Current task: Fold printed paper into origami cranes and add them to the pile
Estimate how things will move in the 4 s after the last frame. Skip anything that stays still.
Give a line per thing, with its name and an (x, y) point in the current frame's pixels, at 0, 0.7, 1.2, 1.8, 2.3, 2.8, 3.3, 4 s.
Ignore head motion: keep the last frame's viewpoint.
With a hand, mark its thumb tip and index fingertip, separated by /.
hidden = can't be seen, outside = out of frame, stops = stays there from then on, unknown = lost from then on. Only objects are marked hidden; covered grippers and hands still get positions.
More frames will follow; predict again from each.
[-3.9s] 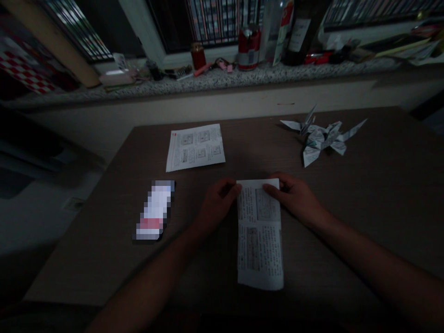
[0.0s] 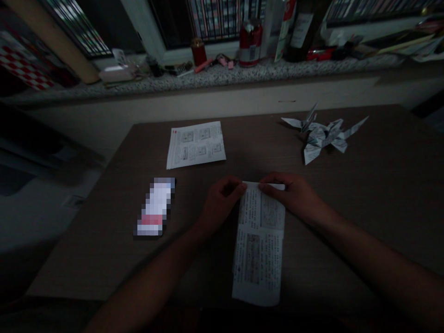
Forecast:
folded printed paper sheet: (260, 236) (259, 235) (253, 224) (251, 226) (253, 226) (254, 226) (254, 226) (252, 219)
left hand: (247, 185)/(243, 192) (246, 184)/(242, 190) (237, 178)/(234, 184) (235, 178)/(233, 182) (235, 178)/(233, 182) (236, 179)/(234, 183) (236, 179)/(235, 183) (233, 176)/(231, 182)
right hand: (259, 185)/(259, 189) (258, 184)/(257, 187) (268, 179)/(265, 187) (272, 178)/(261, 184) (270, 179)/(264, 172) (270, 179)/(269, 175) (268, 180)/(267, 183) (267, 180)/(264, 185)

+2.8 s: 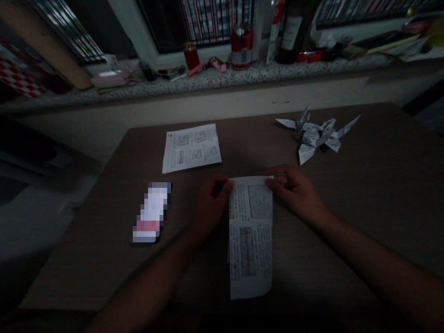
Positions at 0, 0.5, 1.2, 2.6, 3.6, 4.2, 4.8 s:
folded printed paper sheet: (250, 228) (251, 228) (249, 222) (248, 211) (243, 212) stops
right hand: (265, 181)/(264, 176) (263, 182)/(264, 184) (263, 182)/(260, 187) (259, 181)/(255, 183) (256, 180)/(256, 180) (258, 189)/(254, 182) (262, 207)/(254, 194)

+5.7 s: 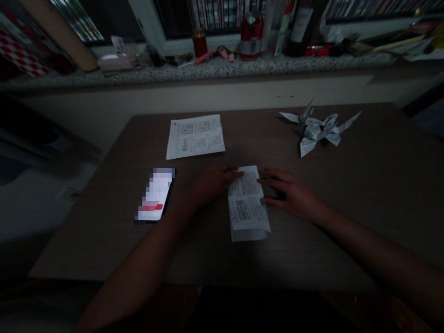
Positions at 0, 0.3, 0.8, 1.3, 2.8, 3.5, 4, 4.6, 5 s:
folded printed paper sheet: (247, 200) (248, 200) (249, 200) (260, 196) (251, 191) (253, 196) (254, 193) (257, 191) (257, 191)
left hand: (233, 179)/(244, 174) (234, 179)/(244, 174) (238, 187)/(244, 174) (240, 189)/(245, 168) (238, 189)/(235, 173) (234, 192)/(231, 182) (232, 187)/(230, 183) (231, 190)/(231, 178) (231, 190)/(230, 177)
right hand: (263, 200)/(256, 182) (267, 210)/(260, 191) (270, 222)/(261, 199) (272, 205)/(263, 195) (263, 172)/(251, 162) (270, 183)/(263, 172) (271, 184)/(264, 172) (276, 185)/(266, 175) (256, 182)/(257, 172)

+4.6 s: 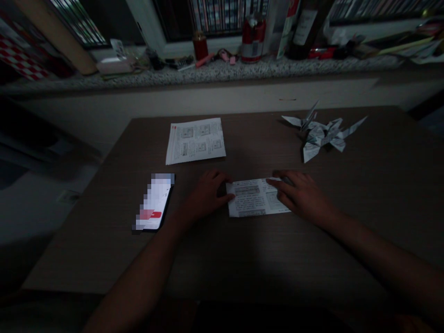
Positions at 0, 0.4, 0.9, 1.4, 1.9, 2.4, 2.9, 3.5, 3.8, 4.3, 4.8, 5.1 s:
folded printed paper sheet: (259, 197) (259, 197) (261, 200) (267, 203) (268, 213) (265, 223) (265, 223) (263, 212) (265, 206) (263, 204) (263, 200) (263, 201)
left hand: (233, 196)/(232, 184) (232, 196)/(231, 182) (232, 196)/(231, 183) (238, 190)/(235, 178) (240, 183)/(239, 184) (244, 185)/(243, 182) (244, 185)/(244, 182) (240, 179)/(237, 175) (253, 198)/(257, 188) (267, 232)/(276, 214) (267, 227)/(277, 210) (267, 227)/(277, 209)
right hand: (279, 192)/(268, 181) (258, 189)/(259, 178) (253, 188)/(255, 177) (251, 188)/(250, 187) (259, 184)/(260, 190) (260, 179)/(260, 181) (260, 180)/(262, 180) (266, 172)/(267, 174) (266, 170)/(266, 172) (267, 171)/(267, 172) (270, 171)/(268, 165) (281, 216)/(272, 193)

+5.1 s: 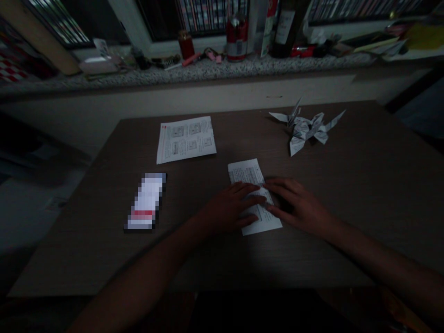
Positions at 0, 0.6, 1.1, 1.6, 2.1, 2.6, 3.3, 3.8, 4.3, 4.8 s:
folded printed paper sheet: (253, 194) (253, 193) (253, 193) (252, 193) (253, 194) (251, 195) (249, 184) stops
left hand: (257, 219)/(267, 201) (258, 220)/(263, 193) (252, 211)/(263, 193) (247, 191)/(255, 173) (242, 175)/(246, 157) (248, 204)/(253, 180) (244, 195)/(242, 176) (245, 196)/(242, 172) stops
right hand: (269, 208)/(261, 187) (263, 220)/(261, 189) (268, 255)/(250, 234) (269, 256)/(250, 235) (269, 257)/(250, 235) (269, 240)/(254, 218) (259, 196)/(255, 181) (246, 194)/(243, 171) (247, 193)/(243, 171) (260, 188)/(259, 163)

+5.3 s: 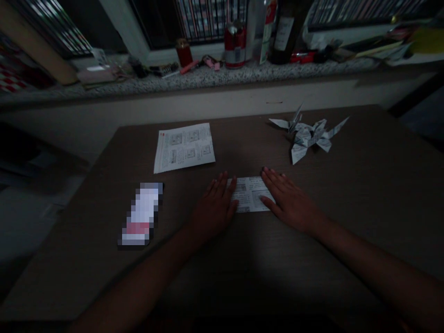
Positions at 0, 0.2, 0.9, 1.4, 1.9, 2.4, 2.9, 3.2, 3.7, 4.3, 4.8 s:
folded printed paper sheet: (250, 194) (250, 194) (250, 191) (247, 190) (245, 189) (242, 188) (240, 188) (239, 188) (237, 187) (243, 187) (246, 189)
left hand: (237, 201)/(236, 179) (237, 202)/(240, 181) (240, 203)/(239, 181) (239, 203)/(236, 181) (238, 203)/(234, 181) (238, 203)/(231, 180) (237, 203)/(229, 181) (238, 202)/(229, 180) (239, 204)/(226, 182) (239, 212)/(241, 190) (245, 222)/(247, 191)
right hand: (262, 199)/(261, 173) (261, 202)/(258, 174) (260, 209)/(255, 181) (270, 201)/(264, 174) (279, 189)/(282, 162) (273, 198)/(266, 174) (267, 207)/(255, 188) (276, 192)/(270, 171) (283, 180)/(272, 165) (282, 174)/(276, 176) (271, 198)/(258, 187)

